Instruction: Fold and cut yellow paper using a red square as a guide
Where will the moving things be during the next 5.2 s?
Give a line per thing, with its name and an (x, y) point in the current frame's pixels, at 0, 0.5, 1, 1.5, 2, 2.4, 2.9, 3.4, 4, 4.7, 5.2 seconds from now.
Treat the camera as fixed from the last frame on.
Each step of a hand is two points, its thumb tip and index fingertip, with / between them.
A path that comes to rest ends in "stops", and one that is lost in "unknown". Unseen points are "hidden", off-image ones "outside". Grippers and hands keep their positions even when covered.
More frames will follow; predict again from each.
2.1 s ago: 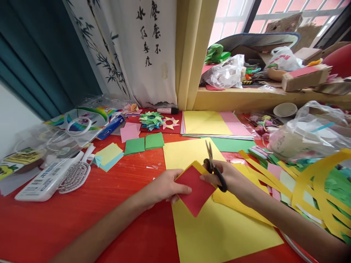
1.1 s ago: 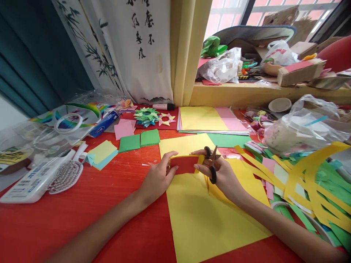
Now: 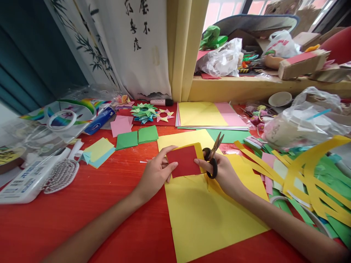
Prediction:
left hand: (178, 162)/(178, 148) (178, 161)/(178, 148) (178, 161)/(178, 148) (177, 163)/(178, 148) (178, 160)/(174, 149) (177, 160)/(174, 163) (176, 158)/(175, 158) stops

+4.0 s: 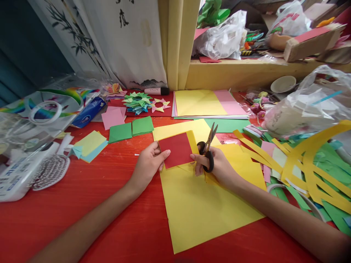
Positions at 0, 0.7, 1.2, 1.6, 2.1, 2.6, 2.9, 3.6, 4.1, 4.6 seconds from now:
left hand: (171, 150)/(171, 150) (171, 150)/(171, 149) (171, 150)/(170, 149) (173, 151)/(172, 149) (179, 157)/(182, 169) (179, 157)/(183, 169) (180, 158)/(184, 170) (179, 155)/(173, 175) (178, 154)/(174, 173) (175, 153)/(179, 169)
right hand: (192, 155)/(199, 157) (195, 150)/(198, 152) (194, 151)/(198, 151) (192, 155)/(200, 157) (190, 158)/(197, 162) (190, 158)/(197, 165) (192, 156)/(198, 166) (194, 153)/(199, 159) (193, 157)/(199, 159) (191, 161)/(198, 165)

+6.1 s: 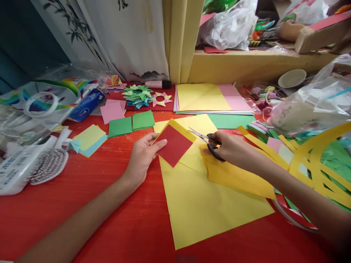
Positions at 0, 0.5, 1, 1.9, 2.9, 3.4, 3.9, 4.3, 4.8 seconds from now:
red square with folded yellow paper: (174, 142) (177, 142) (185, 146) (185, 150) (183, 153) (183, 153) (185, 147) stops
black-handled scissors: (208, 142) (207, 134) (202, 133) stops
left hand: (169, 140)/(167, 138) (172, 143)/(170, 142) (179, 149)/(183, 146) (173, 145)/(171, 144) (170, 144)/(169, 146) (170, 144)/(169, 141) (175, 147)/(172, 135) (175, 147)/(176, 141) (174, 148)/(176, 149)
right hand: (205, 149)/(209, 146) (213, 137)/(214, 138) (195, 152)/(195, 131) (198, 149)/(188, 142) (195, 152)/(186, 151) (193, 154)/(184, 148) (197, 149)/(189, 143) (197, 149)/(188, 143) (199, 151)/(193, 139)

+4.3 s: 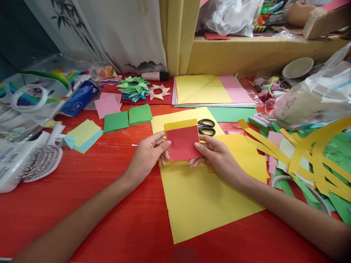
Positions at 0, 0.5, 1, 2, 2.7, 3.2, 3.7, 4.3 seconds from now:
red square with folded yellow paper: (183, 141) (184, 141) (185, 143) (185, 142) (183, 139) (185, 148) (179, 141) (172, 140)
left hand: (173, 142)/(174, 135) (172, 142)/(174, 144) (173, 147)/(173, 123) (177, 144)/(175, 145) (176, 145)/(175, 147) (177, 147)/(180, 143) (173, 141)/(172, 130) (175, 145)/(176, 145)
right hand: (196, 143)/(187, 137) (198, 145)/(191, 133) (199, 145)/(193, 143) (200, 141)/(191, 134) (198, 141)/(188, 135) (197, 143)/(191, 144) (193, 151)/(195, 158) (206, 137)/(201, 139)

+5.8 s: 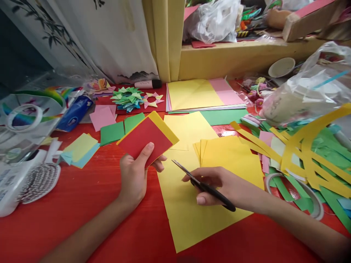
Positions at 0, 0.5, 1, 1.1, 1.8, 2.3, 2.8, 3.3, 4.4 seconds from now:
red square with folded yellow paper: (147, 138) (160, 147) (161, 150) (161, 150) (161, 150) (161, 150) (161, 150) (162, 149) (167, 153)
left hand: (154, 146)/(159, 155) (166, 154)/(172, 165) (167, 158)/(173, 170) (167, 158)/(173, 170) (166, 157)/(171, 173) (167, 157)/(170, 175) (166, 157)/(170, 173) (167, 159)/(166, 180) (169, 162)/(163, 186)
right hand: (194, 202)/(183, 182) (193, 189)/(183, 173) (192, 189)/(183, 175) (192, 188)/(182, 174) (190, 191)/(184, 178) (189, 189)/(193, 187) (189, 185)/(188, 184) (188, 190)/(187, 184) (188, 189)/(193, 194)

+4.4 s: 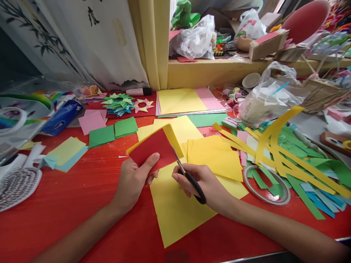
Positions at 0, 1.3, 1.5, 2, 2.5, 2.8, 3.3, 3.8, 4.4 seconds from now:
red square with folded yellow paper: (155, 149) (158, 152) (162, 154) (162, 155) (163, 156) (164, 157) (165, 157) stops
left hand: (157, 157)/(151, 179) (162, 158)/(151, 178) (165, 160)/(152, 180) (166, 161)/(147, 180) (166, 161)/(149, 181) (166, 161)/(152, 181) (168, 162)/(155, 178) (171, 161)/(158, 178) (171, 162)/(159, 177)
right hand: (173, 178)/(178, 185) (172, 178)/(181, 184) (172, 178)/(184, 186) (172, 176)/(186, 184) (172, 174)/(185, 185) (173, 174)/(187, 185) (173, 172)/(185, 186) (174, 170)/(186, 185) (174, 171)/(187, 183)

